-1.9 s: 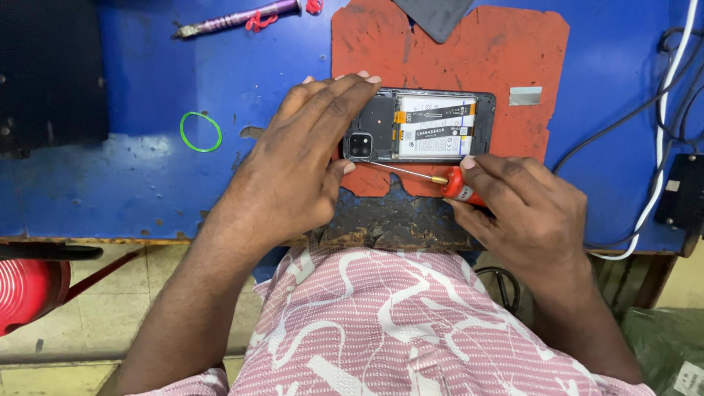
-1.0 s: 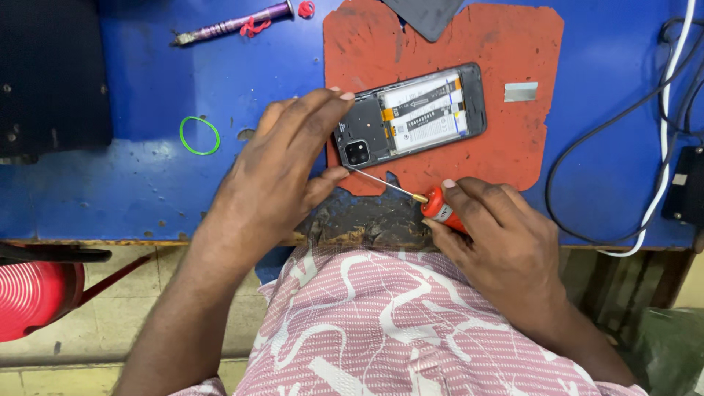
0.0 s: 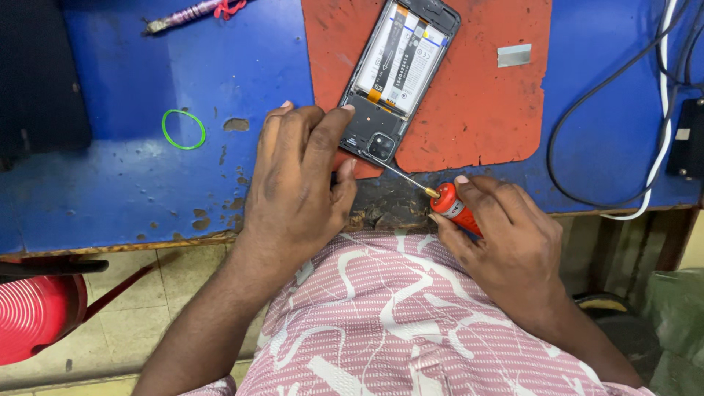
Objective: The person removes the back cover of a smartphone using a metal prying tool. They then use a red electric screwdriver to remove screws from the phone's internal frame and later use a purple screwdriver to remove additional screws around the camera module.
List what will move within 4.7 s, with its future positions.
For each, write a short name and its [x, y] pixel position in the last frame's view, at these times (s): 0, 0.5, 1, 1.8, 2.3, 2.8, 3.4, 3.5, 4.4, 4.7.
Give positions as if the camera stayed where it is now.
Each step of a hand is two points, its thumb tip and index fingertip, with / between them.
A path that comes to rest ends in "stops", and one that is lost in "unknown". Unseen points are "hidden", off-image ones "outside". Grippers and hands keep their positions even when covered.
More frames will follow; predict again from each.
black smartphone with exposed battery: [398, 79] [397, 78] [398, 78] [393, 81] [396, 83] [396, 84] [404, 72] [411, 68] [368, 92] [366, 92]
red electric screwdriver: [459, 210] [463, 214] [461, 211] [442, 205] [446, 210] [440, 209] [553, 193] [547, 194] [533, 177] [533, 175]
left hand: [347, 165]/[344, 106] [347, 162]/[342, 104] [351, 163]/[347, 115] [348, 165]/[341, 118] [331, 167]/[342, 110] [319, 169]/[342, 112] [357, 138]/[420, 82] [360, 122]/[454, 38] [325, 153]/[296, 54] [326, 155]/[294, 54]
right hand: [440, 219]/[461, 182] [441, 224]/[466, 192] [442, 222]/[466, 191] [424, 216]/[446, 180] [428, 221]/[451, 184] [420, 220]/[444, 180] [516, 191]/[563, 169] [512, 198]/[561, 177] [501, 181]/[542, 143] [504, 181]/[542, 142]

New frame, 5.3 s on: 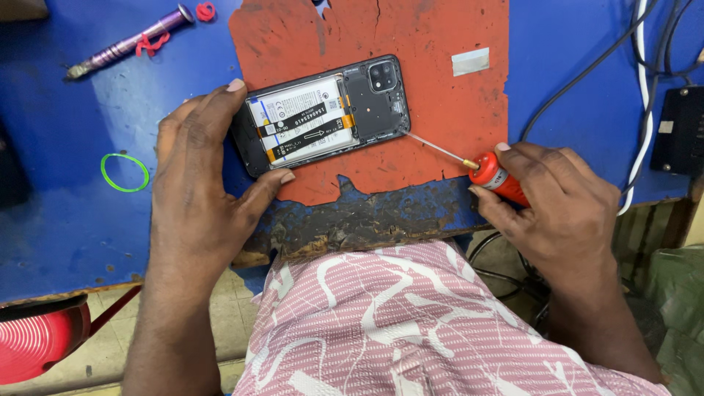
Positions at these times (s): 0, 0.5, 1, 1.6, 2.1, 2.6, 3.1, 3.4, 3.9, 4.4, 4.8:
black smartphone with exposed battery: [320, 117] [322, 115] [324, 115] [326, 119] [327, 122] [328, 124] stops
red electric screwdriver: [500, 180] [495, 181] [477, 182] [465, 184] [455, 185] [440, 188] [422, 190] [415, 191] [400, 194] [399, 196] [393, 192]
left hand: [294, 179]/[237, 89] [295, 179]/[239, 86] [297, 178]/[242, 87] [300, 181]/[249, 89] [299, 181]/[248, 89] [302, 185]/[250, 94] [301, 198]/[251, 90] [303, 198]/[254, 92] [300, 199]/[259, 93] [269, 185]/[255, 97] [280, 192]/[245, 95]
right hand: [475, 188]/[503, 145] [473, 189]/[497, 153] [454, 191]/[475, 153] [447, 194]/[462, 154] [440, 195]/[451, 158] [426, 200]/[436, 165] [410, 202]/[415, 166] [405, 203]/[407, 168] [392, 207]/[393, 172] [389, 210]/[389, 177] [384, 207]/[386, 163]

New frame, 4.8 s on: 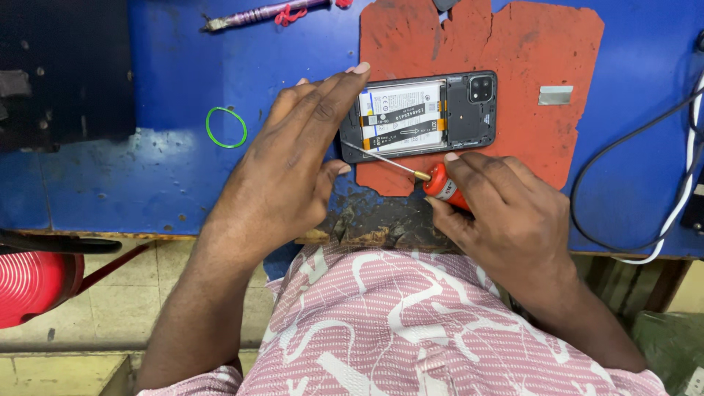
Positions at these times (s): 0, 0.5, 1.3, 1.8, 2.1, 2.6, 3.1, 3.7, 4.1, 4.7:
black smartphone with exposed battery: [417, 117] [414, 117] [410, 102] stops
red electric screwdriver: [452, 189] [451, 191] [448, 273] [458, 318] [558, 223] [466, 222] [433, 257] [421, 292] [497, 251] [443, 276]
left hand: [346, 170]/[359, 69] [349, 174]/[350, 60] [341, 285]/[334, 274] [328, 362]/[317, 351] [240, 265]/[219, 268] [360, 191]/[368, 172] [352, 229]/[346, 220] [302, 268]/[297, 263] [285, 251]/[288, 238] [346, 239]/[333, 239]
right hand: [437, 203]/[455, 160] [437, 204]/[452, 167] [439, 290]/[427, 248] [461, 335]/[434, 298] [509, 242]/[543, 189] [433, 242]/[465, 199] [413, 282]/[400, 236] [415, 320]/[392, 274] [474, 270]/[493, 215] [423, 303]/[439, 253]

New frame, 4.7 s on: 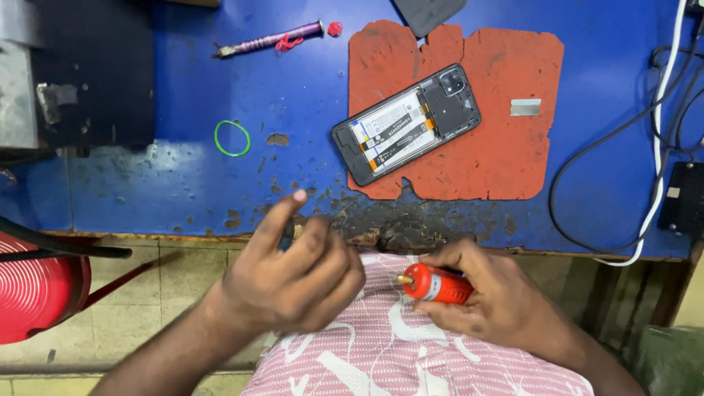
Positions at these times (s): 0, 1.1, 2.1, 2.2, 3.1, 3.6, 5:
black smartphone with exposed battery: [407, 124] [407, 124] [409, 116] [408, 115] [411, 114] [414, 115] [384, 108]
red electric screwdriver: [440, 286] [477, 267] [444, 251] [444, 251] [436, 250] [428, 241] [373, 252]
small metal razor blade: [526, 107] [526, 107] [526, 107] [526, 107] [526, 107] [526, 107] [520, 93]
left hand: [346, 251]/[333, 250] [241, 280]/[249, 288] [356, 188]/[341, 125] [355, 188]/[341, 126] [357, 187]/[345, 128] [361, 187]/[348, 128] [384, 196]/[400, 210]
right hand: [421, 312]/[436, 264] [442, 290]/[467, 249] [421, 267]/[453, 236] [422, 267]/[454, 237] [415, 267]/[441, 233] [405, 256]/[432, 221] [525, 106]/[532, 96]

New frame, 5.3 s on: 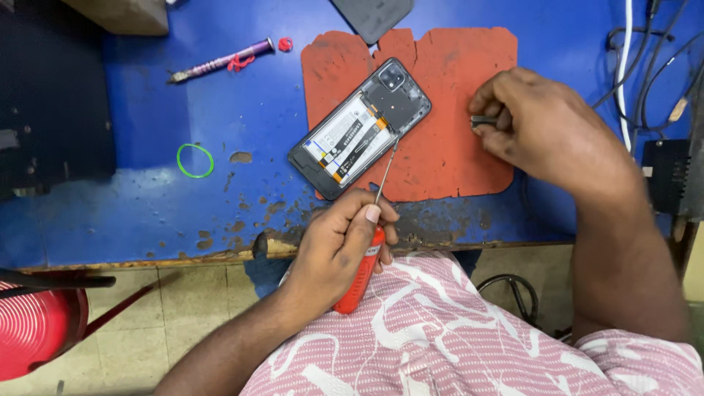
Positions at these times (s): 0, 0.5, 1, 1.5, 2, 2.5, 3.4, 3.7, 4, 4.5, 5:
red electric screwdriver: [362, 267] [359, 269] [354, 281] [354, 286] [360, 288] [357, 287] [357, 288] [360, 283] [379, 264] [387, 274] [425, 262]
small metal razor blade: [483, 121] [506, 112] [401, 188] [424, 164] [419, 190] [495, 137] [436, 191] [471, 146] stops
left hand: [373, 210]/[391, 221] [386, 213]/[398, 223] [388, 215]/[394, 220] [393, 223]/[391, 230] [393, 227]/[396, 228] [394, 230]/[396, 232] [395, 230]/[394, 232] [385, 225]/[397, 232] [373, 207]/[398, 215] [341, 184]/[367, 202] [159, 163]/[186, 174]
right hand: [488, 136]/[488, 109] [499, 123]/[508, 105] [416, 193]/[412, 185] [441, 153]/[445, 151] [438, 198]/[431, 191] [494, 140]/[498, 145] [451, 195]/[443, 190] [477, 149]/[476, 150] [447, 200]/[460, 152] [400, 270]/[367, 220] [430, 269]/[401, 231]

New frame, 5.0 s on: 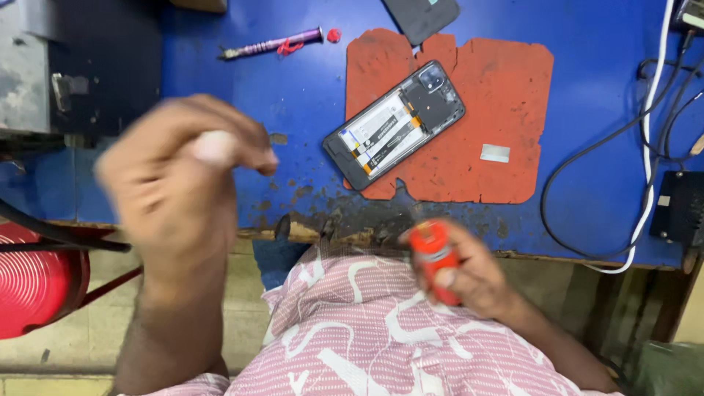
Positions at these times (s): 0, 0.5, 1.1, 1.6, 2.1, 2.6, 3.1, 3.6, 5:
black smartphone with exposed battery: [393, 125] [393, 125] [405, 130] [411, 131] [411, 131] [411, 131] [420, 131] [404, 107] [401, 112]
red electric screwdriver: [438, 261] [580, 124] [587, 111] stops
small metal razor blade: [495, 153] [495, 153] [471, 156] [486, 158] [485, 157] [482, 162] [492, 158] [492, 158] hidden
purple metal-handled tool: [272, 45] [272, 45] [272, 45] [272, 45] [278, 23] outside [566, 113] [547, 115] hidden
left hand: [212, 143]/[231, 157] [337, 156]/[330, 117] [389, 181]/[395, 108] [290, 58]/[286, 8] [252, 42]/[245, 25] [263, 27]/outside [450, 165]/[462, 81] [404, 146]/[454, 62] [404, 156]/[443, 64]
right hand: [439, 274]/[412, 238] [560, 133]/[595, 105] [473, 164]/[482, 148] [478, 170]/[497, 149] [482, 171]/[500, 153] [495, 157]/[515, 145] [564, 129]/[579, 108] [505, 126]/[569, 89] [432, 165]/[433, 147]

